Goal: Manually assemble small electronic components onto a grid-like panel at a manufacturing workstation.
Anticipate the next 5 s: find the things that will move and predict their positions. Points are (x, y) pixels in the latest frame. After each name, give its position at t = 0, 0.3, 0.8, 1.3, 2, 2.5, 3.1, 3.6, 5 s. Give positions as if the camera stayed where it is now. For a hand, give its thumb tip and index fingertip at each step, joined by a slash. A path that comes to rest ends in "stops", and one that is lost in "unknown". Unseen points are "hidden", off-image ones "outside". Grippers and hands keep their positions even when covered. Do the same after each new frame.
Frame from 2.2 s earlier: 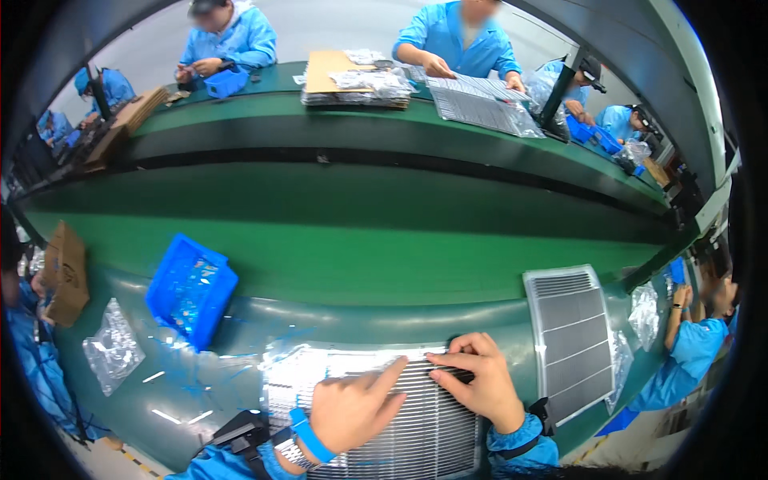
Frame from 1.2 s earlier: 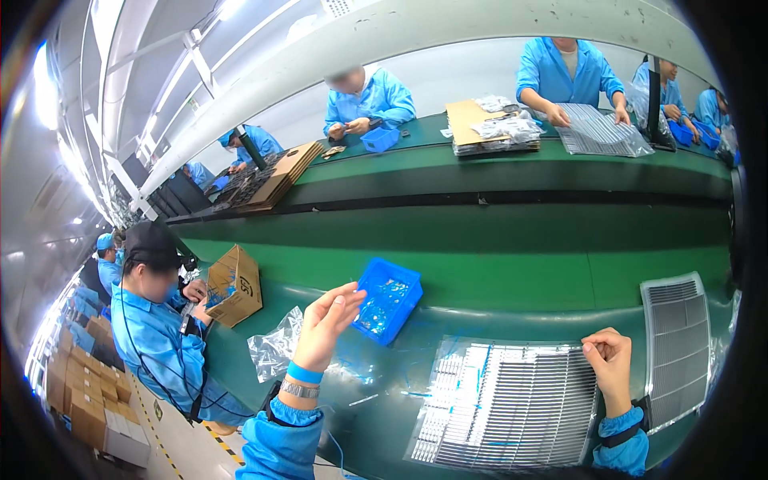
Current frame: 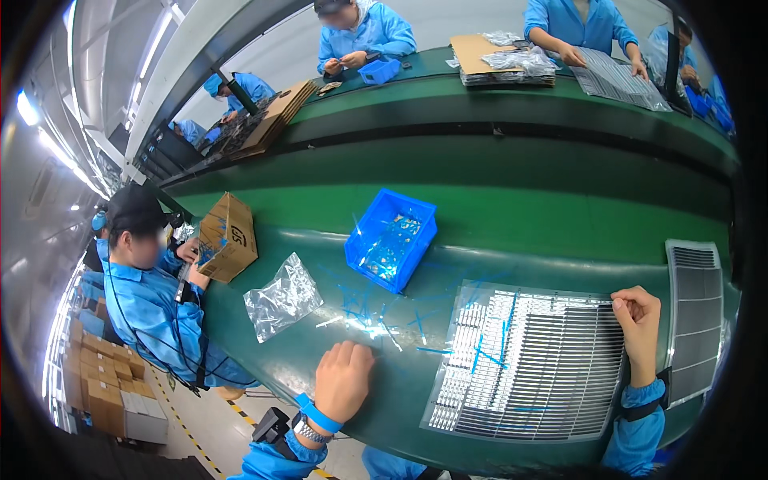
thin silver strip: (378, 357) (380, 356) (547, 349) (553, 346) (549, 356) (556, 364) (564, 360) (545, 348) hidden
left hand: (369, 362)/(367, 359) (366, 364)/(370, 350) (525, 362)/(538, 342) (544, 359)/(539, 353) (542, 365)/(536, 361) (540, 374)/(544, 365) (543, 376)/(546, 372) (528, 360)/(529, 359) (400, 298)/(360, 242)
right hand: (616, 300)/(614, 298) (614, 302)/(614, 300) (555, 367)/(556, 353) (558, 356)/(560, 347) (555, 362)/(553, 356) (561, 368)/(556, 369) (566, 356)/(564, 350) (562, 354)/(566, 343) (623, 317)/(625, 322)

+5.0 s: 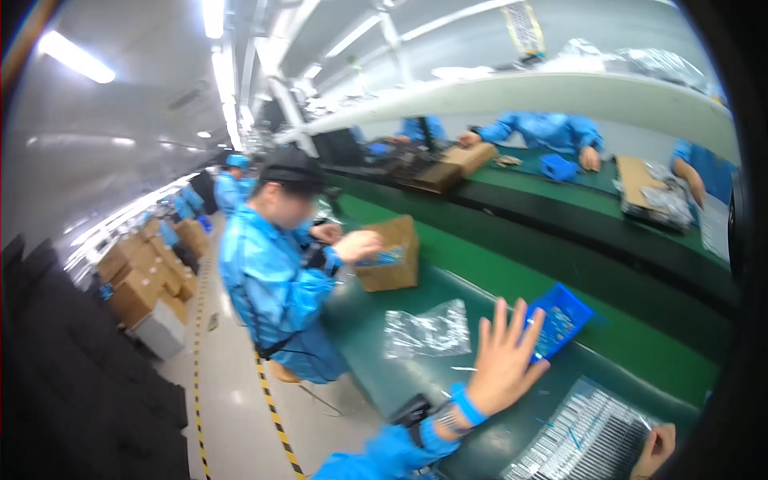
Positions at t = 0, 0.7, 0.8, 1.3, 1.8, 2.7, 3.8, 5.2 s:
left hand: (541, 362)/(541, 311) outside/(567, 459) outside/(568, 460) outside/(571, 457) outside/(544, 463) (511, 476)/(522, 465) (514, 476)/(525, 465) (514, 477)/(528, 469)
right hand: (655, 435)/(655, 439) outside outside outside outside stops

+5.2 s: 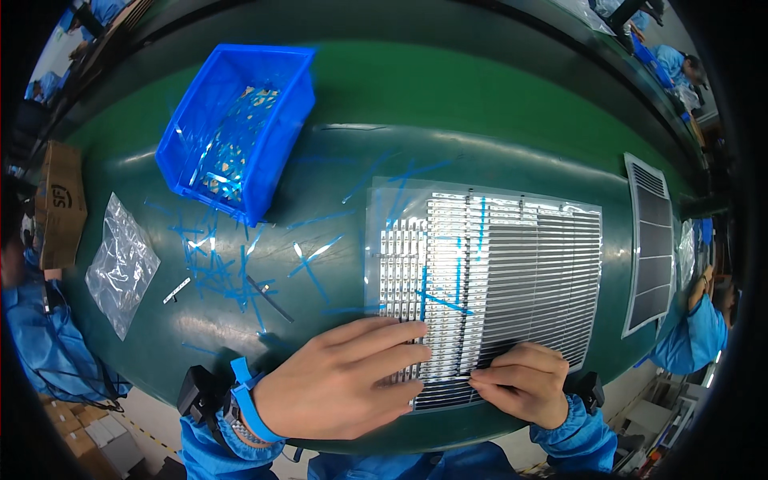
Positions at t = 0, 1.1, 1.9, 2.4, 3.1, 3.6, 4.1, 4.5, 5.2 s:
left hand: (404, 409)/(414, 388) (402, 408)/(427, 387) (416, 416)/(448, 383) (417, 416)/(444, 386) (432, 430)/(458, 380) (378, 409)/(392, 392) (288, 386)/(288, 374) (260, 396)/(248, 361) (269, 395)/(251, 366)
right hand: (473, 384)/(478, 376) (467, 385)/(471, 373) (463, 385)/(469, 372) (485, 378)/(477, 365) (485, 371)/(476, 360) (477, 375)/(473, 368) (476, 379)/(469, 374) (485, 372)/(477, 365) (479, 374)/(475, 367)

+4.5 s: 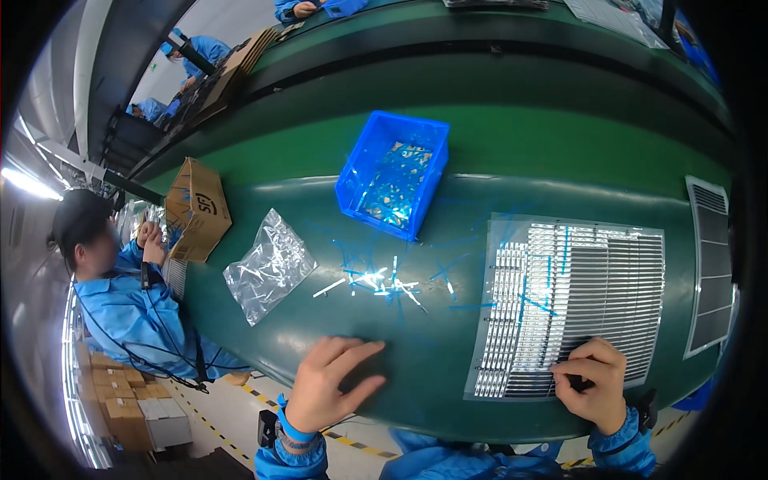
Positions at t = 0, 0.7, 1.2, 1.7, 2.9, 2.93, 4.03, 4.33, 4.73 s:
thin silver strip: hidden hidden hidden (599, 314) (548, 309) (550, 310) (576, 337) (572, 317) (571, 301)
left hand: (378, 378)/(379, 346) (383, 381)/(377, 353) (407, 392)/(407, 383) (591, 358)/(580, 350) (550, 313)/(548, 305) (551, 314)/(547, 307) (563, 344)/(563, 339) (552, 319)/(548, 321) (543, 307)/(536, 306)
right hand: (562, 378)/(556, 369) (557, 379)/(554, 370) (566, 391)/(568, 377) (603, 302)/(596, 297) (566, 311)/(565, 304) (566, 312)/(565, 305) (566, 333)/(564, 324) (585, 320)/(592, 297) (596, 304)/(604, 293)

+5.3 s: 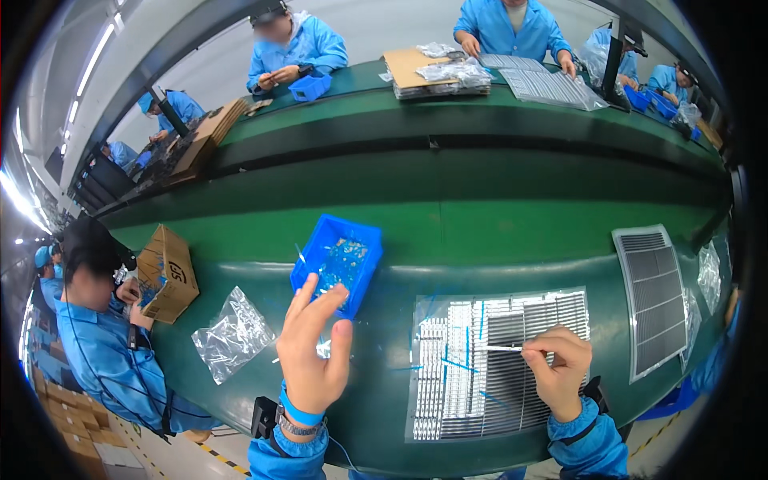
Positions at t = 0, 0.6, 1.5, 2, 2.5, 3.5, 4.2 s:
thin silver strip: (503, 348) (475, 417) (467, 423) (466, 423) (465, 422) stops
left hand: (343, 321)/(343, 293) (316, 311)/(291, 273) (423, 430)/(426, 419) (425, 432)/(427, 421) (425, 432)/(432, 423) (431, 437)/(454, 422) (438, 441)/(466, 422)
right hand: (520, 353)/(527, 347) (498, 421)/(501, 413) (487, 428)/(487, 420) (487, 428)/(488, 420) unknown

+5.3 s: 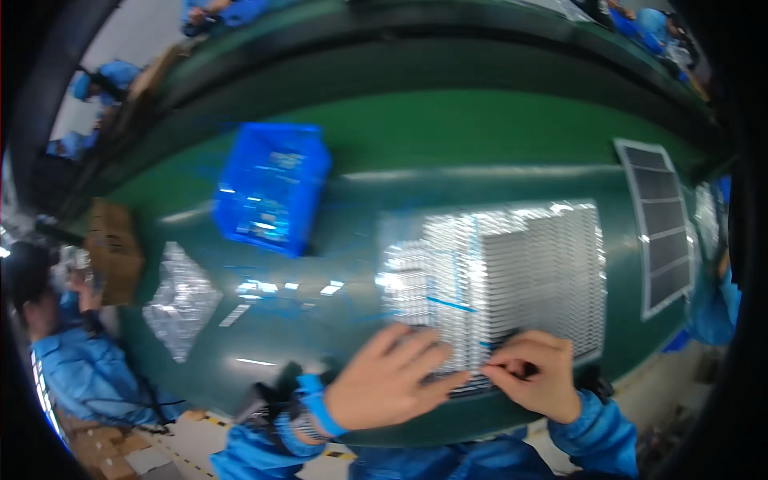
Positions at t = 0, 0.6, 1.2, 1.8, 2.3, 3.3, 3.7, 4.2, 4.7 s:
left hand: (438, 402)/(468, 376) (321, 330)/(286, 300) (324, 325)/(286, 300) (328, 325)/(284, 301) (327, 324)/(286, 297) (291, 311)/(284, 305) (297, 312)/(292, 310) (301, 303)/(298, 294) (312, 292)/(309, 284)

